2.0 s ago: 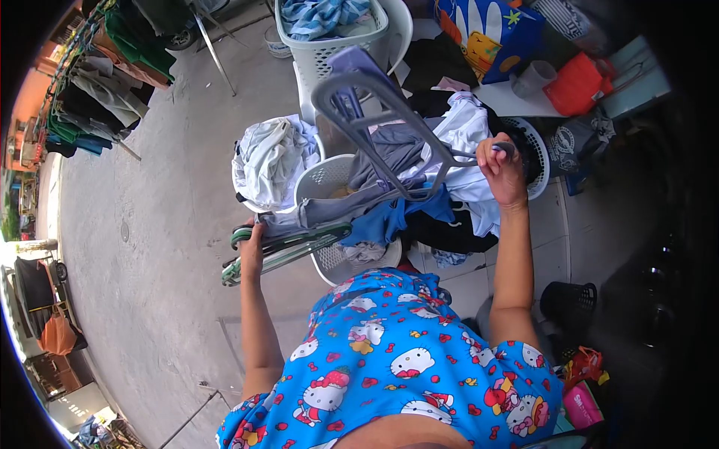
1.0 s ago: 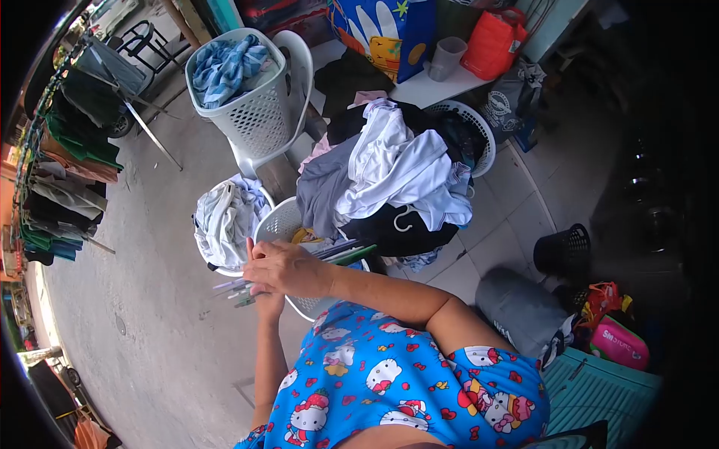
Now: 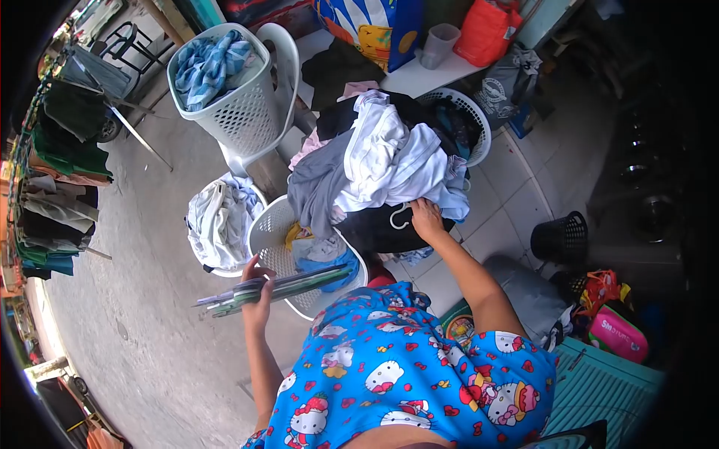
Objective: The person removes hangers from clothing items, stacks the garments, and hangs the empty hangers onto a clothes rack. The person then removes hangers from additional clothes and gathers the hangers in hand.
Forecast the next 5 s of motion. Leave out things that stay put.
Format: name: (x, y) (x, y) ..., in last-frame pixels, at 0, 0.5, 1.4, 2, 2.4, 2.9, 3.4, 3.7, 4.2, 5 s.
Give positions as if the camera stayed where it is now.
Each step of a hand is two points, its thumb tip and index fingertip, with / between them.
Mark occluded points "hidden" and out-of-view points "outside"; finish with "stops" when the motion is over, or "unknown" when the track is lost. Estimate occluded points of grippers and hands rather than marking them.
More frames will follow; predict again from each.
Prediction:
bunch of green and grey hangers: (271, 290) (238, 308) (233, 299) (236, 326) (238, 319) (241, 333) (238, 360) (287, 418) (298, 387) (295, 380)
purple-grey hangers: (271, 284) (238, 304) hidden hidden hidden hidden hidden hidden hidden hidden
white polo shirt with striped collar: (402, 166) (412, 242) (289, 171) (282, 234) (320, 282) stops
light grey hanger: (402, 211) (446, 273) (153, 214) (285, 181) (218, 259) (234, 283) (246, 299) (252, 307) (251, 345) (250, 347)
left hand: (271, 281)/(258, 257) (234, 294)/(224, 276) (207, 290)/(193, 280) (218, 309)/(217, 305) (217, 308)/(196, 286) (237, 305)/(235, 295) (222, 334)/(220, 320) (256, 395)/(232, 390) (286, 341)/(256, 338) (278, 342)/(267, 339)
right hand: (411, 214)/(412, 203) (454, 290)/(455, 296) (163, 227)/(158, 208) (307, 140)/(303, 146) (248, 221)/(240, 228) (278, 242)/(281, 260) (284, 292)/(260, 273) (285, 316)/(258, 312) (294, 319)/(272, 320) (294, 316)/(279, 318)

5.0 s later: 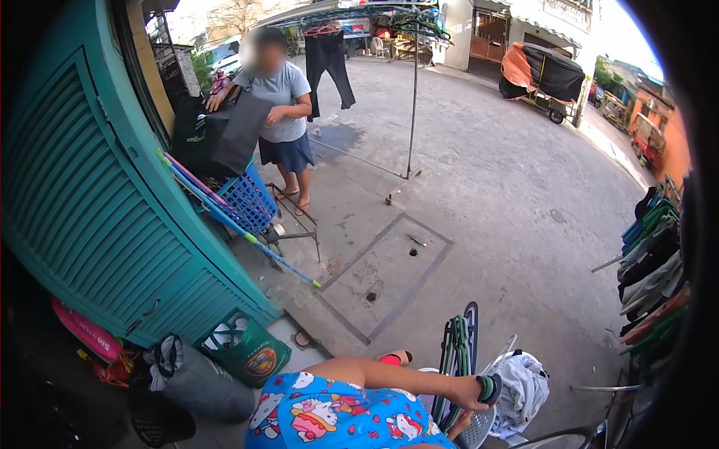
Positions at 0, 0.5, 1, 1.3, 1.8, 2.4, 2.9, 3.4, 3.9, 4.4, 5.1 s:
bunch of green and grey hangers: (457, 370) (466, 371) (459, 366) (472, 357) (499, 360) (498, 360) (478, 365) (502, 362) (515, 399) (482, 439) (479, 435)
white polo shirt with striped collar: (432, 416) (432, 416) (432, 416) (432, 416) (432, 416) (432, 416) (432, 416) (432, 416) (432, 416) (432, 416) outside
light grey hanger: (492, 368) (489, 354) (480, 344) (482, 354) (505, 358) hidden hidden hidden hidden hidden hidden
left hand: (483, 408)/(490, 403) (483, 412)/(490, 404) (494, 382)/(494, 375) (494, 381)/(499, 378) (511, 372)/(531, 363) (512, 379)/(532, 376) (499, 378)/(522, 370) (497, 383)/(522, 378) (494, 418)/(512, 424) (493, 442)/(508, 448) (487, 443)/(491, 447)
right hand: (459, 404)/(472, 397) (457, 406)/(465, 402) (458, 426)/(459, 425) (464, 426)/(462, 422) (483, 419)/(480, 424) (454, 420)/(450, 423) (452, 428)/(450, 429) outside/(572, 417) unknown

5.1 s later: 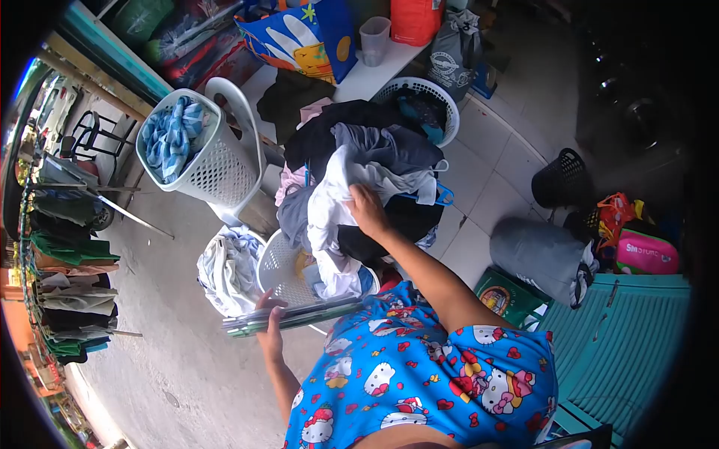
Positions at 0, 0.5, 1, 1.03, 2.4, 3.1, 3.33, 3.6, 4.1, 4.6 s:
bunch of green and grey hangers: (290, 318) (309, 293) (289, 324) (289, 325) (300, 322) (310, 278) (288, 290) (265, 309) (269, 328) (261, 334)
white polo shirt with striped collar: (331, 241) (339, 270) (345, 293) (345, 293) (345, 293) (345, 293) (345, 293) (345, 293) (345, 293) hidden
grey shirt: (376, 152) (362, 176) (365, 179) (366, 181) (338, 260) (350, 253) (313, 270) (289, 292) hidden hidden
white tank top: (393, 185) (369, 222) (360, 237) (359, 238) (342, 207) (336, 215) (309, 229) (298, 247) (270, 274) (274, 294)
blue and grey hangers: (440, 196) (440, 196) (429, 212) (431, 214) (353, 180) (341, 191) (313, 210) (292, 222) (266, 277) (271, 299)
left hand: (278, 308)/(270, 290) (313, 284)/(306, 272) (297, 309)/(285, 296) (298, 310)/(287, 298) (306, 305)/(303, 288) (321, 262)/(316, 260) (284, 281)/(279, 284) (286, 301)/(280, 298) (265, 318)/(257, 323) (256, 324)/(252, 326)
right hand: (346, 203)/(351, 193) (334, 272)/(327, 259) (440, 176)/(422, 199) (438, 179)/(420, 202) (386, 223)/(393, 208) (384, 228)/(387, 218) (365, 243)/(366, 232) (347, 254)/(348, 244) (329, 286)/(328, 274) (312, 274)/(300, 272)

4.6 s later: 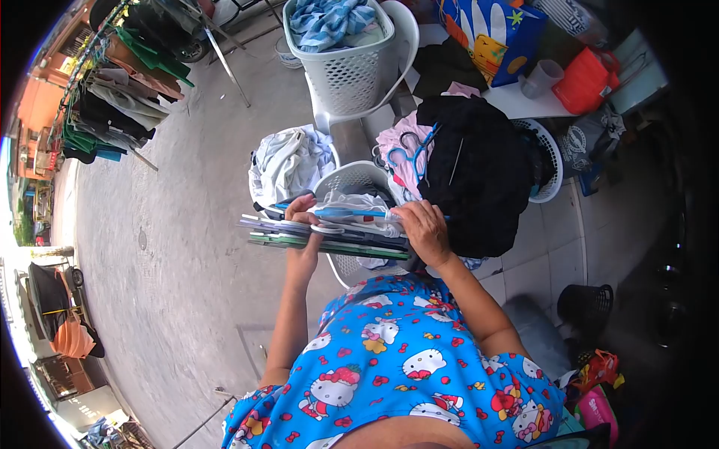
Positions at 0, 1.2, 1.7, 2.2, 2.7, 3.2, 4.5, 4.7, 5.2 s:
bunch of green and grey hangers: (320, 238) (296, 252) (293, 254) (293, 255) (300, 246) (303, 247) (364, 253) (362, 254) (334, 261)
white tank top: (357, 211) (390, 207) (347, 220) (351, 224) (345, 220) (369, 251) hidden hidden hidden
blue and grey hangers: (354, 213) (346, 220) (308, 230) (308, 231) (323, 223) (329, 217) (389, 232) (387, 231) (378, 235)
left hand: (323, 226)/(317, 225) (291, 232)/(283, 226) (294, 240)/(286, 235) (295, 235)/(289, 231) (297, 228)/(289, 225) (284, 230)/(276, 228) (381, 229)/(378, 220) (375, 232)/(373, 217) (349, 240)/(348, 225)
right hand: (404, 219)/(398, 210) (433, 194)/(433, 176) (380, 242)/(366, 240) (378, 235)/(369, 234) (391, 233)/(382, 228) (391, 218)/(391, 214) (403, 256)/(400, 233) (398, 252)/(394, 232) (382, 243)/(375, 233)

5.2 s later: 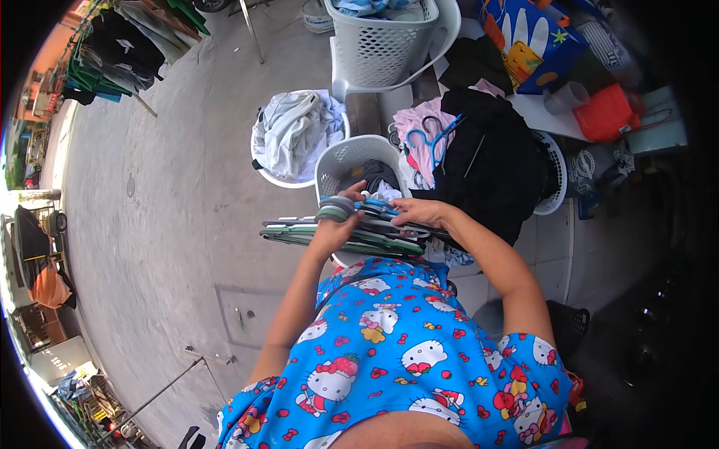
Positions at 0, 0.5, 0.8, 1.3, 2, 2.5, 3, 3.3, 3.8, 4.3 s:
bunch of green and grey hangers: (339, 233) (280, 242) (291, 245) (318, 227) (306, 227) (347, 217) (336, 202) (286, 149) (369, 202) (372, 219)
white tank top: hidden (381, 199) (363, 220) (378, 219) (374, 229) (389, 206) (384, 219) stops
blue and grey hangers: (388, 213) (432, 222) (396, 210) (393, 219) (422, 214) (426, 182) (445, 169) (490, 157) (411, 181) (423, 237)
left hand: (362, 214)/(363, 197) (294, 222)/(296, 208) (319, 221)/(316, 207) (357, 203)/(350, 197) (328, 195)/(323, 195) (359, 194)/(359, 182) (346, 193)/(359, 167) (336, 195)/(373, 162) (411, 218)/(410, 166) (394, 203)/(385, 166)
right hand: (392, 223)/(384, 211) (417, 221)/(425, 215) (399, 205)/(409, 204) (399, 229)/(410, 224) (428, 219)/(438, 215) (440, 212)/(450, 194) (449, 179)/(449, 164) (483, 152)/(480, 154) (399, 164)/(390, 153) (378, 170)/(375, 158)

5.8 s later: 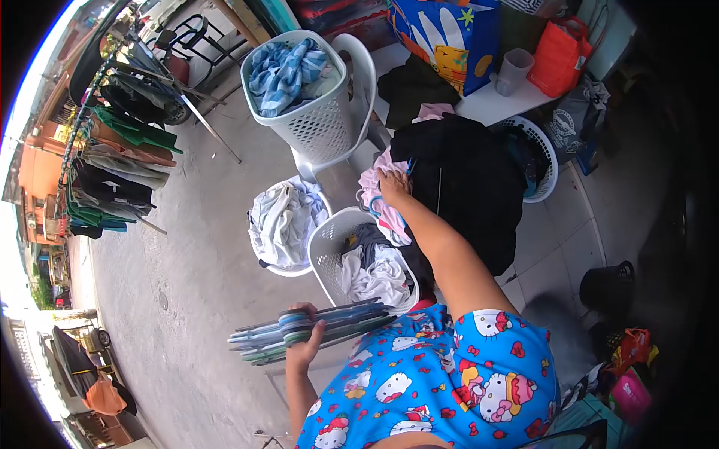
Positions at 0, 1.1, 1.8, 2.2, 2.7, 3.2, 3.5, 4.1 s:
bunch of green and grey hangers: (308, 331) (315, 287) (165, 317) (202, 323) (198, 355) (212, 338) (272, 293) (260, 303)
blue and grey hangers: (306, 319) (316, 271) (162, 295) (200, 302) (228, 293) (257, 282) (276, 276) (259, 289)
black garment: (461, 185) (463, 210) (302, 285) (340, 282) (266, 302) (259, 315) (339, 289) (350, 295)
blue and black hangers: (399, 180) (426, 186) (218, 236) (407, 84) (473, 120) (415, 221) (424, 233) (461, 192)
left hand: (321, 323)/(312, 313) (369, 310)/(385, 263) (252, 355)/(254, 317) (273, 346)/(271, 323) (207, 365)/(186, 337) (193, 344)/(170, 292) (297, 291)/(300, 257) (290, 304)/(288, 268)
right hand: (383, 184)/(379, 171) (375, 118)/(380, 107) (178, 134)/(155, 130) (384, 56)/(389, 70) (460, 62)/(456, 64) (408, 197)/(410, 198) (445, 178)/(444, 181) (405, 185)/(396, 164)

